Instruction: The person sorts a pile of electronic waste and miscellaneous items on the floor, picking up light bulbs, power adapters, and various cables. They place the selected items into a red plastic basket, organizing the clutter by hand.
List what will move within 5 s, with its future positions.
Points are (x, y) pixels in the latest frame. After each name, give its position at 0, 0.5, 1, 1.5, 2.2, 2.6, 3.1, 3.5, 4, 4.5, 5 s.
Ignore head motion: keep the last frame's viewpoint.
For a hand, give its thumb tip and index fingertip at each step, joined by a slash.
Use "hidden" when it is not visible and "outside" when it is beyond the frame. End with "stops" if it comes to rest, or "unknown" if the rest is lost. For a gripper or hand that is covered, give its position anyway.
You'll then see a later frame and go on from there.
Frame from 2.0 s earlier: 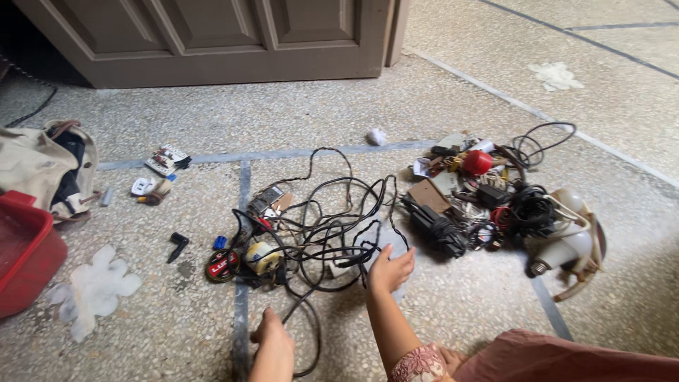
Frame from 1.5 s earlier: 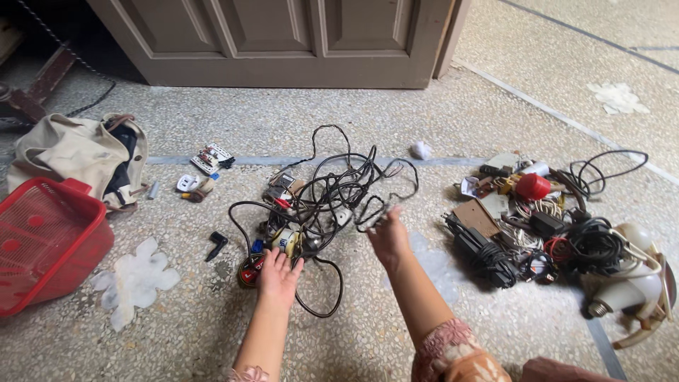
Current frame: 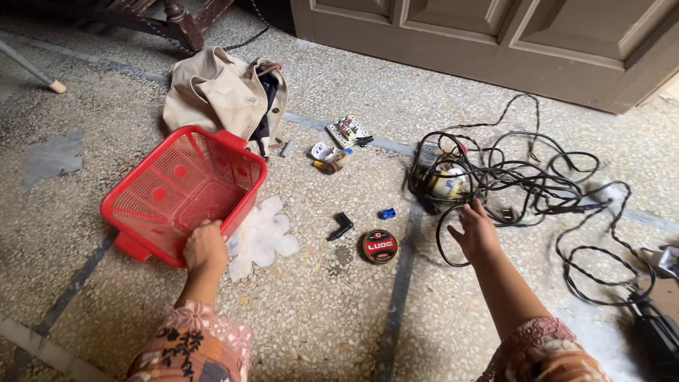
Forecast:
red plastic basket: (186, 196) (370, 217) (527, 352) outside (511, 353) (525, 368) (506, 346) (515, 357) (505, 336) stops
large white LED bulb: outside outside outside outside outside outside (594, 338) (525, 332) (494, 333) stops
left hand: (222, 232)/(220, 225) (344, 278)/(351, 277) outside outside outside/(509, 374) (486, 349)/(489, 324) (450, 350)/(453, 307) (454, 359)/(460, 322) (525, 369)/(524, 322) (461, 361)/(472, 314) (462, 335)/(474, 334)
right hand: (465, 207)/(475, 198) (538, 239)/(509, 235) (600, 337)/(613, 323) outside/(657, 371) outside outside (646, 376)/(636, 380) (547, 371)/(555, 375) outside outside outside

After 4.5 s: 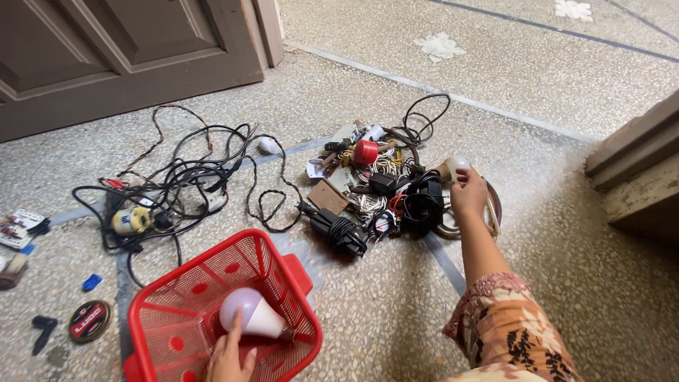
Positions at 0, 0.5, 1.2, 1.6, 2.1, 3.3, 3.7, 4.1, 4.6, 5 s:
small bulb with gold neck: (454, 170) (453, 164) (464, 119) (225, 270) (220, 317) (226, 310) stops
pale brown hose piece: hidden hidden hidden hidden hidden (477, 190) (468, 167) (381, 244) (246, 365) (211, 329)
left hand: (252, 352)/(237, 308) (251, 327)/(259, 317) (257, 298)/(245, 252) (202, 350)/(171, 314) (210, 343)/(180, 308) (279, 333)/(265, 289) (249, 330)/(233, 295) (212, 344)/(195, 323) (222, 344)/(210, 320) (309, 357)/(301, 317)
right hand: (459, 182)/(459, 172) (433, 162)/(437, 161) (443, 130)/(461, 119) (240, 292)/(231, 262) (248, 318)/(238, 306) (470, 216)/(489, 212) (466, 199)/(465, 204) (287, 271)/(291, 269) (251, 307)/(245, 299) (441, 222)/(452, 206)

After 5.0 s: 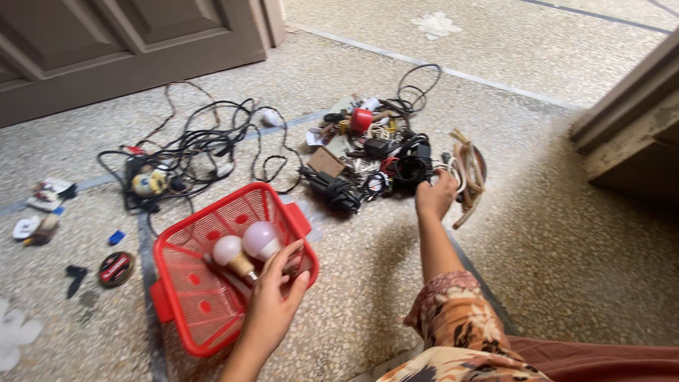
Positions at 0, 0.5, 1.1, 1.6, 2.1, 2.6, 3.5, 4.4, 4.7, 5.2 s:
dark grey flat bar: hidden (454, 162) (454, 162) (454, 162) (455, 191) (287, 195) (246, 299) stops
dark brown curved hose piece: (480, 164) (480, 164) (480, 164) (480, 164) (480, 164) (480, 164) (482, 160) (463, 162) (428, 117) (264, 194)
left hand: (307, 274)/(300, 245) (301, 277)/(294, 249) (300, 275)/(296, 249) (291, 277)/(286, 251) (284, 275)/(279, 249) (274, 265)/(267, 253) (225, 285)/(238, 284) (237, 268)/(248, 264) (240, 261)/(249, 255) (226, 266)/(233, 253)
right hand: (428, 184)/(439, 170) (434, 203)/(440, 183) (460, 203)/(456, 191) (444, 183)/(458, 179) (453, 200)/(474, 195) (282, 204)/(297, 203) (454, 180)/(469, 171) (480, 173)/(483, 178) (448, 141)/(445, 146) (294, 195)/(295, 200)

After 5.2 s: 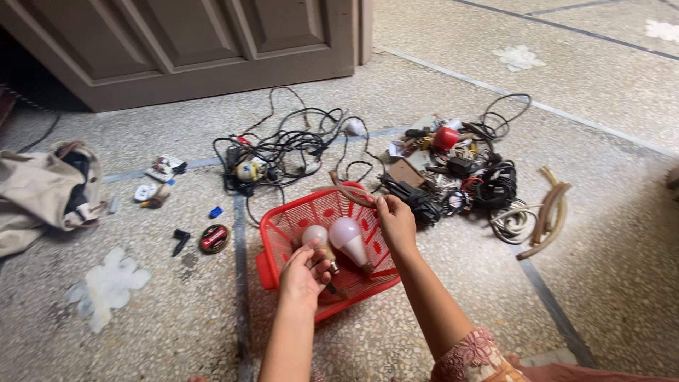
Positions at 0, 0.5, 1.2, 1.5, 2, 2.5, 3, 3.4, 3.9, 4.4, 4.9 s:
dark brown curved hose piece: (353, 193) (353, 216) (329, 241) stops
tan brown hose piece: (545, 212) (545, 212) (545, 212) (545, 212) (542, 205) (544, 210) (532, 154) (337, 202) (302, 241) (329, 267) (329, 267)
left hand: (308, 252)/(315, 242) (301, 251)/(307, 240) (359, 250)/(367, 242) (416, 246)/(420, 238) (424, 258)/(427, 253) (407, 256)/(412, 252) (281, 237)/(288, 225) (253, 251)/(259, 238) (256, 248)/(263, 236) (277, 246)/(286, 235) (305, 194)/(313, 183)
right hand: (379, 198)/(377, 204) (364, 212)/(360, 214) (471, 204)/(470, 204) (529, 230)/(541, 220) (511, 232)/(515, 230) (506, 240)/(519, 242) (537, 178)/(535, 176) (365, 205)/(363, 204) (331, 257)/(326, 252) (357, 239)/(350, 234) (432, 193)/(427, 188)

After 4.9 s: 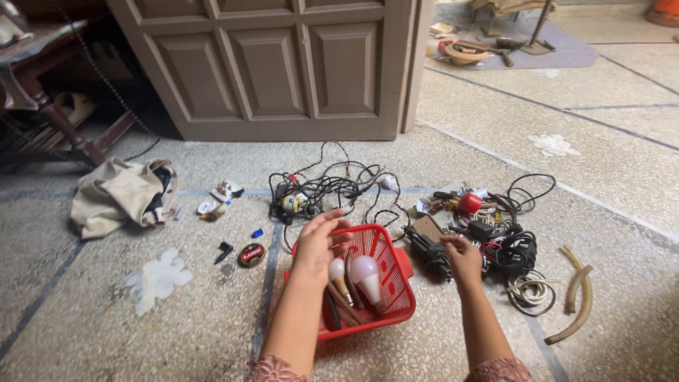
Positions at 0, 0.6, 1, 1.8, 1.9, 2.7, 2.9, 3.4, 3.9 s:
red plastic basket: (352, 281) (352, 281) (352, 281) (352, 281) (352, 281) (344, 274) (359, 239) stops
short yellowish hose piece: (575, 289) (575, 289) (570, 274) (534, 227) (511, 210) (361, 254) stops
long yellowish curved hose piece: (586, 300) (586, 300) (586, 300) (586, 300) (586, 300) (586, 300) (586, 300) (583, 282) (583, 282)
left hand: (334, 221)/(341, 213) (429, 268)/(437, 264) (404, 279)/(411, 276) (362, 249)/(370, 243) (351, 244)/(358, 238) (311, 292)/(312, 290) (306, 282)/(304, 283) (416, 246)/(432, 241) (406, 246)/(418, 245)
right hand: (448, 244)/(444, 239) (548, 296)/(557, 288) (533, 314)/(546, 307) (559, 255)/(553, 248) (534, 239)/(530, 232) (403, 271)/(424, 280) (443, 264)/(441, 262) (539, 309)/(558, 308) (568, 312)/(570, 306)

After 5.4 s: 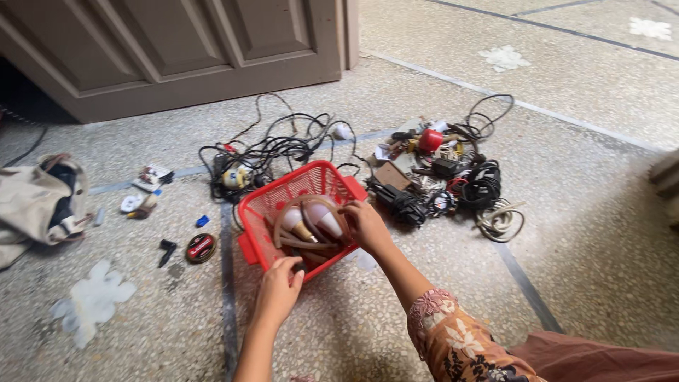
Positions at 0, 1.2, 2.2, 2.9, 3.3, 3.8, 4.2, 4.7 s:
thin translucent stick: (513, 205) (544, 187) hidden hidden hidden hidden hidden hidden
black power adapter: (445, 168) (445, 168) (445, 168) (439, 165) (437, 159) (308, 216) (320, 245) (323, 231)
left hand: (301, 271)/(299, 259) (347, 225)/(357, 214) (282, 230)/(290, 217) (287, 235)/(293, 225) (275, 234)/(281, 224) (262, 241)/(270, 229) (266, 241)/(273, 230) (296, 222)/(303, 214)
right hand: (347, 219)/(343, 211) (507, 194)/(511, 191) (367, 201)/(365, 192) (431, 179)/(431, 174) (433, 175)/(427, 165) (316, 233)/(308, 228) (314, 246)/(314, 242) (382, 173)/(380, 164)

